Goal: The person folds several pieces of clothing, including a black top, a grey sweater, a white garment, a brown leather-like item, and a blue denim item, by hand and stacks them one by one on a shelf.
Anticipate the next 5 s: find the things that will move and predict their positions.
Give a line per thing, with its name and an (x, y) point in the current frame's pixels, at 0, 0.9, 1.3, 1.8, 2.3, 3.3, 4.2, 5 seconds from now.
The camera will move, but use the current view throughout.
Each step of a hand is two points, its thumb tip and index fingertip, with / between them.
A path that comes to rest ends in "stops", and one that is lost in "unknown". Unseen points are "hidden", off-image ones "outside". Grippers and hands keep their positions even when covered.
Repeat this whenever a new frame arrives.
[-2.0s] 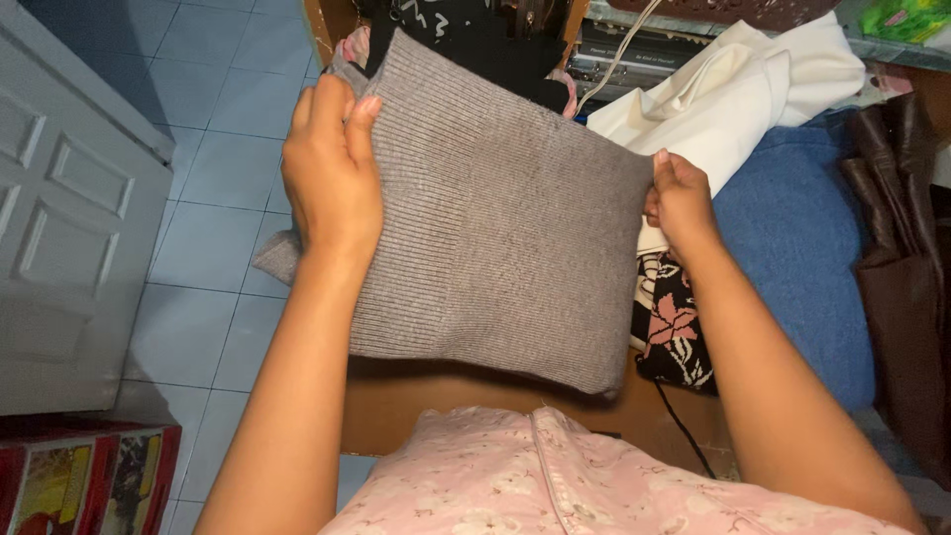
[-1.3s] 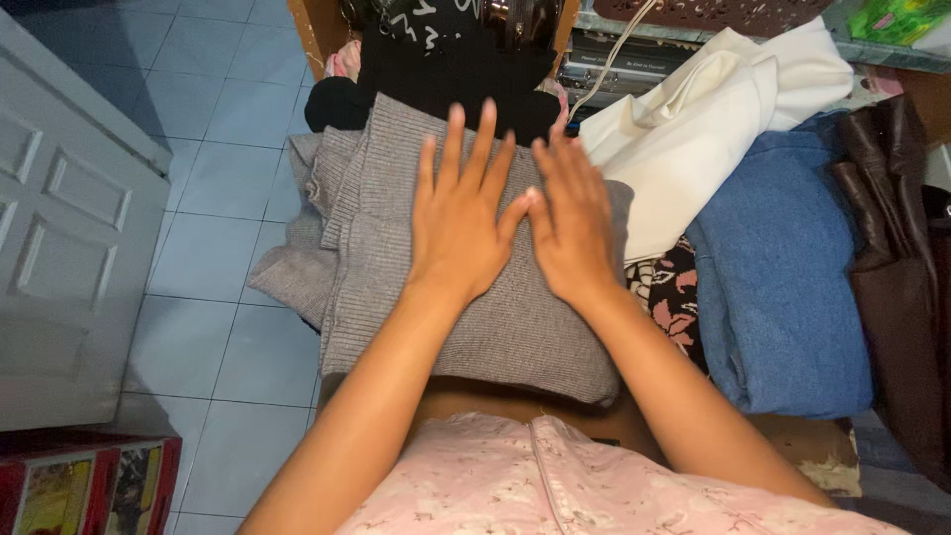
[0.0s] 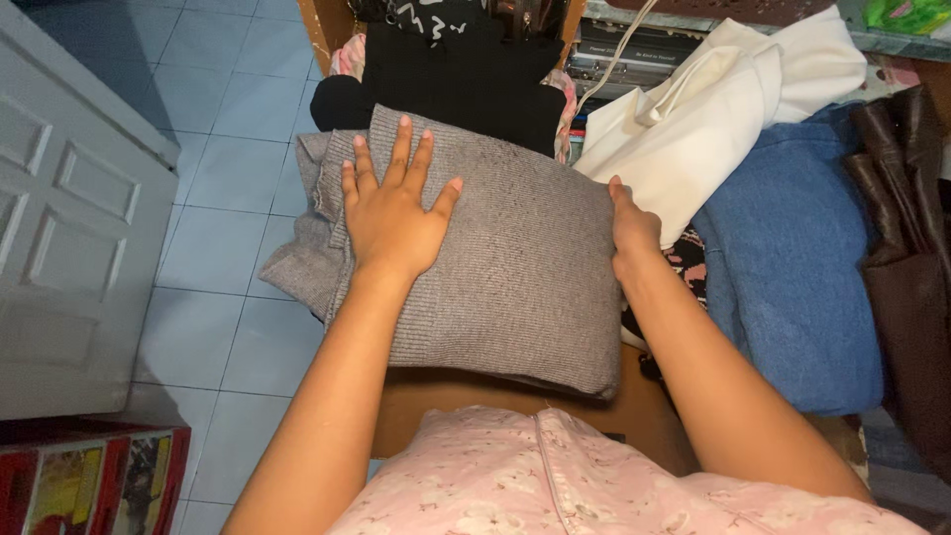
grey ribbed turtleneck sweater: (468, 253) (497, 180) (266, 177) (451, 236) (464, 186) (431, 168) (430, 168) (428, 178)
left hand: (458, 185)/(426, 135) (436, 170)/(366, 132) (332, 109)/(339, 114) (352, 137)/(383, 146) (309, 107)/(375, 110) (370, 178)/(331, 165) (366, 192)/(283, 156) (421, 142)/(398, 87)
right hand: (611, 179)/(602, 200) (533, 120)/(562, 4) (375, 252)/(322, 139) (527, 254)/(592, 185) (596, 173)/(622, 118) (514, 178)/(546, 156) (525, 182)/(549, 176) (440, 209)/(462, 136)

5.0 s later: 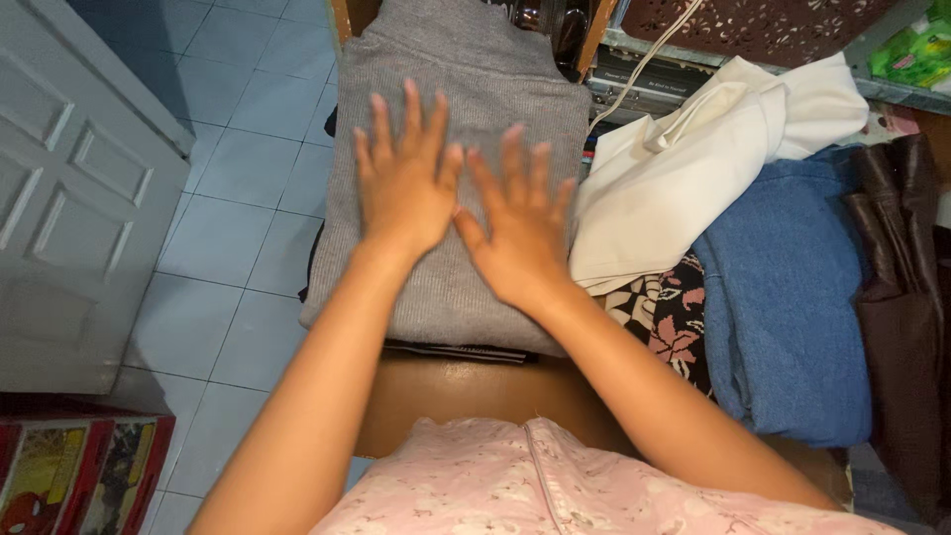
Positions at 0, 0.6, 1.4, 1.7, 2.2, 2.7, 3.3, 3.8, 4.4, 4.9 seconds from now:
white garment: (698, 163) (698, 163) (698, 163) (698, 163) (698, 163) (698, 163) (702, 172) (693, 170) (563, 201) (553, 237)
left hand: (446, 147)/(427, 92) (454, 166)/(446, 129) (466, 210)/(438, 165) (466, 206)/(439, 167) (472, 304)/(457, 252) (451, 304)/(439, 253) (449, 306)/(441, 256) (452, 304)/(442, 257) (557, 203)/(574, 195) (567, 239)/(542, 201)
right hand: (458, 213)/(486, 144) (448, 222)/(464, 163) (474, 257)/(482, 198) (474, 254)/(482, 196) (467, 341)/(467, 262) (477, 355)/(484, 265) (699, 163)/(708, 179) (699, 178)/(698, 168) (552, 347)/(565, 301) (559, 282)/(574, 238)

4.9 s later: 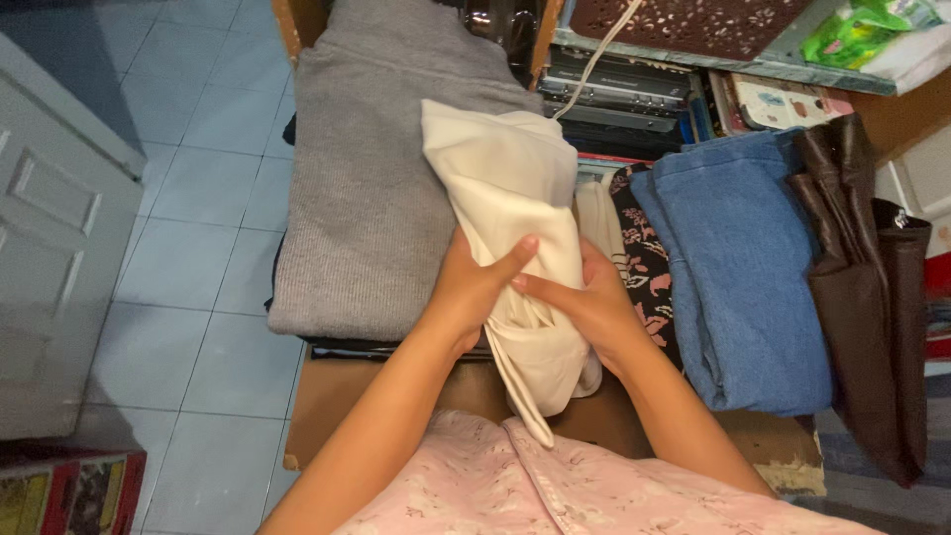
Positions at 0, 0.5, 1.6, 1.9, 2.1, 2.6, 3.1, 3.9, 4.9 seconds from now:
white garment: (513, 238) (603, 222) (613, 260) (613, 264) (611, 256) (624, 232) (616, 252) (606, 261) (613, 262)
left hand: (531, 240)/(507, 204) (535, 265)/(505, 186) (420, 216)/(361, 218) (449, 243)/(409, 219) (445, 227)/(431, 191) (408, 152)/(406, 99) (360, 225)/(350, 235) (401, 226)/(369, 197) (555, 254)/(555, 176)
right hand: (527, 282)/(540, 238) (677, 198)/(627, 181) (881, 276)/(872, 275) (893, 202)/(891, 208) (886, 192)/(883, 200) (890, 202)/(879, 216) (881, 252)/(871, 272) (775, 256)/(803, 257) (740, 279)/(754, 270)

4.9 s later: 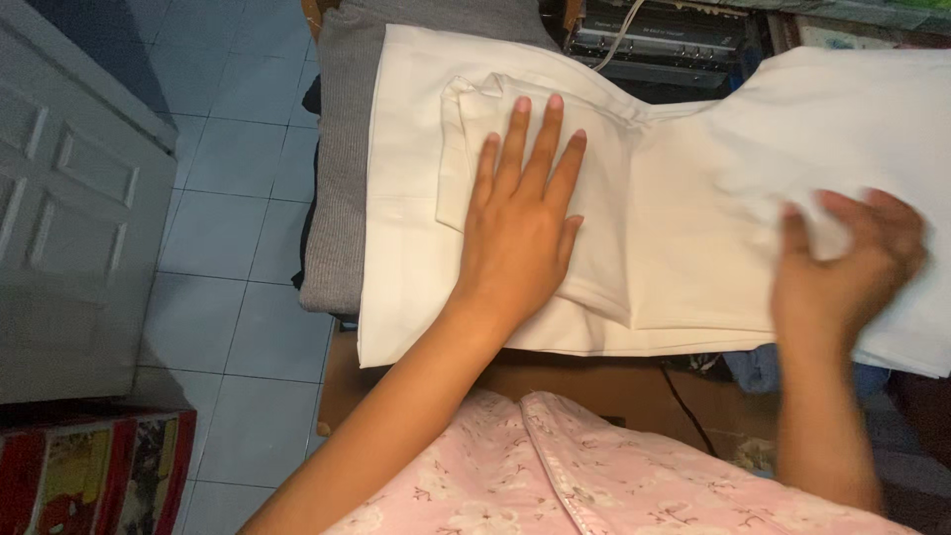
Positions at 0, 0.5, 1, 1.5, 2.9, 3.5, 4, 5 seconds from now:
white garment: (632, 223) (629, 225) (624, 230) (484, 186) (509, 198) (531, 198) (540, 216) (419, 149)
left hand: (570, 218)/(566, 132) (574, 252)/(556, 178) (553, 147)/(576, 169) (423, 144)/(421, 131) (436, 175)/(381, 179) (428, 185)/(402, 169) (427, 179)/(417, 160) (299, 168)/(276, 179)

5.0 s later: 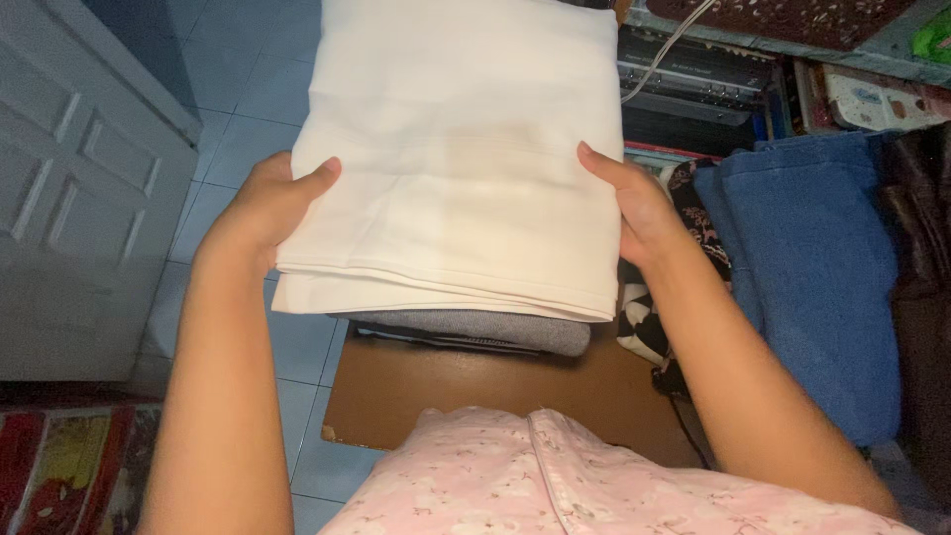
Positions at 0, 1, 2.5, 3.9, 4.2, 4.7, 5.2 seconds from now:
white garment: (458, 156) (501, 153) (469, 154) stops
left hand: (339, 163)/(313, 172) (371, 141)/(358, 122) (484, 136)/(484, 90) (328, 264)/(359, 263) (345, 251)/(365, 255) (320, 217)/(382, 235) (335, 237)/(381, 245)
right hand: (591, 141)/(558, 144) (608, 130)/(622, 102) (473, 137)/(487, 87) (594, 283)/(560, 290) (595, 261)/(554, 272) (630, 222)/(579, 251) (617, 238)/(577, 259)

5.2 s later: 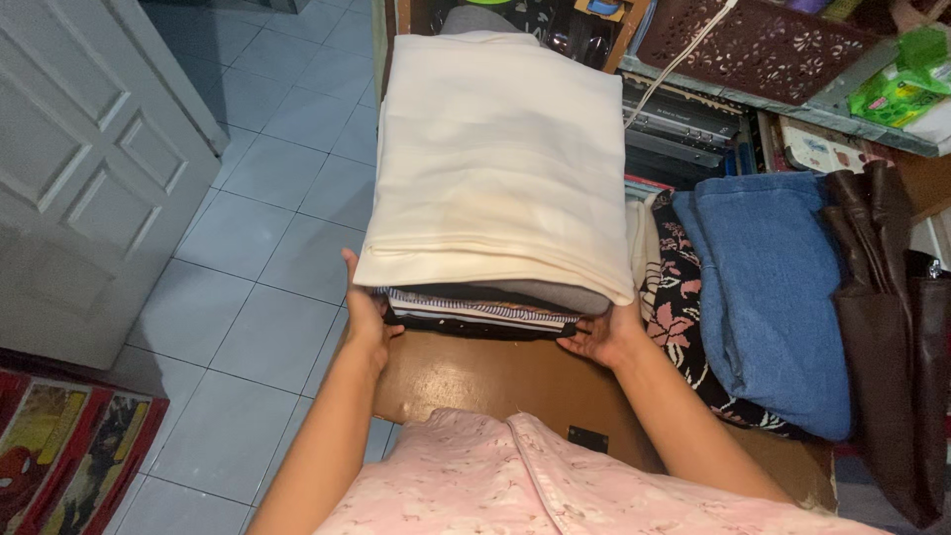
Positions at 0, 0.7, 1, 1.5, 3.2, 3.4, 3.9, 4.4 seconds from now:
brown leather garment: (887, 339) (887, 339) (887, 339) (887, 339) outside (818, 294) (786, 299) (675, 266)
left hand: (348, 251)/(387, 264) (364, 279)/(412, 257) (350, 269)/(400, 244) (436, 334)/(458, 330) (619, 225)/(613, 209) (687, 252)/(675, 244) (693, 304)/(664, 203) (572, 253)/(546, 173)
right hand: (613, 272)/(573, 291) (556, 301)/(524, 310) (548, 303)/(518, 308) (717, 359)/(697, 355) (894, 346)/outside (764, 361)/(813, 300) (693, 317)/(761, 251) (589, 260)/(632, 221)

